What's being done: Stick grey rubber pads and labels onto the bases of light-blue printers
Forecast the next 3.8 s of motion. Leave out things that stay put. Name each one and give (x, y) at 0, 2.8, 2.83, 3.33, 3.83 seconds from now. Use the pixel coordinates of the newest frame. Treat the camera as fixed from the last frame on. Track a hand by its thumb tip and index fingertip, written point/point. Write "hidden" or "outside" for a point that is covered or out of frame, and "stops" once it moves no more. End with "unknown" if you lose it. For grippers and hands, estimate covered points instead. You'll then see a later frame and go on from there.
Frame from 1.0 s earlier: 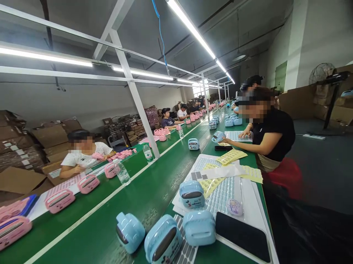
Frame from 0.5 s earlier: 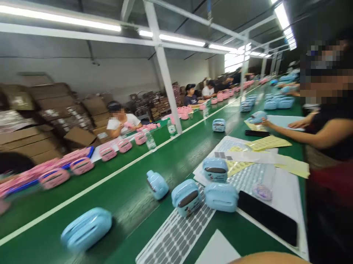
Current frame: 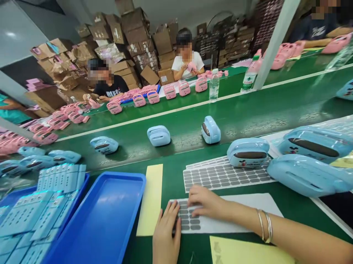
light-blue printer: (211, 131) (211, 131) (211, 131) (194, 152) (211, 191)
grey rubber pad: hidden (257, 205) (259, 204) (247, 201) (229, 197)
left hand: (177, 219)/(181, 203) (177, 152)/(187, 142) (179, 143)/(193, 135) (184, 136)/(183, 144) (198, 157)/(209, 164)
right hand: (191, 219)/(188, 208) (255, 195)/(243, 188) (258, 191)/(249, 191) (290, 207)/(283, 211) (237, 186)/(233, 195)

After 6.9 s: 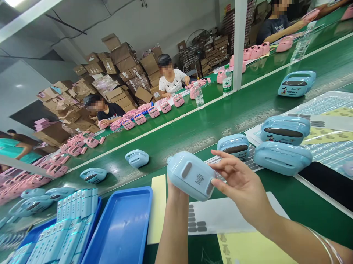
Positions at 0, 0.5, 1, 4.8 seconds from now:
light-blue printer: (191, 176) (198, 181) hidden (150, 148)
right hand: (213, 180)/(213, 169) (214, 191)/(201, 168) (222, 166)/(210, 157) unknown

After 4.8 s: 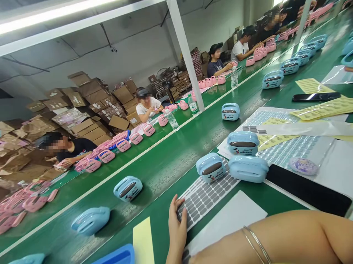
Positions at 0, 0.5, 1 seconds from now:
left hand: (182, 207)/(176, 196) (191, 213)/(189, 199) (192, 213)/(190, 200)

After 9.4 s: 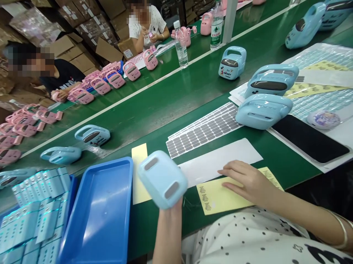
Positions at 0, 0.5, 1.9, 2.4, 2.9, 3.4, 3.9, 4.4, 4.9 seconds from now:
light-blue printer: (162, 179) hidden (161, 195) (172, 214) (168, 205) (160, 184) (174, 190) (191, 198) (192, 199)
yellow label sheet: (237, 191) (228, 168) (225, 162) (222, 162) (218, 164) (215, 179) stops
right hand: (224, 182)/(217, 172) (221, 168)/(213, 161) (201, 164)/(200, 167) (200, 168)/(199, 173) (201, 175)/(205, 179) (201, 156)/(209, 160) (196, 181)/(202, 178) (196, 186)/(201, 181) (196, 187)/(201, 184)

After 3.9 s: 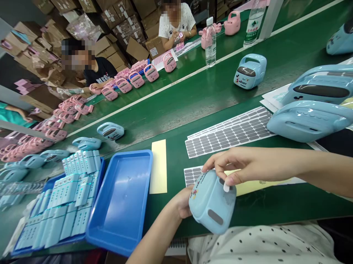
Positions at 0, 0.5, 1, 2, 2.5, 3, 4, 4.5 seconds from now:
light-blue printer: (193, 189) (211, 200) (212, 201) (211, 202) (211, 203) (185, 157) (159, 112) (152, 115)
yellow label sheet: (254, 183) (254, 183) (254, 183) (254, 183) (254, 183) (247, 176) stops
right hand: (223, 184)/(229, 182) (223, 189)/(229, 185) (222, 190)/(228, 188) (222, 168)/(225, 177) (226, 185)/(227, 192) (223, 181)/(225, 188) (230, 135)/(226, 133) (223, 127)/(224, 129)

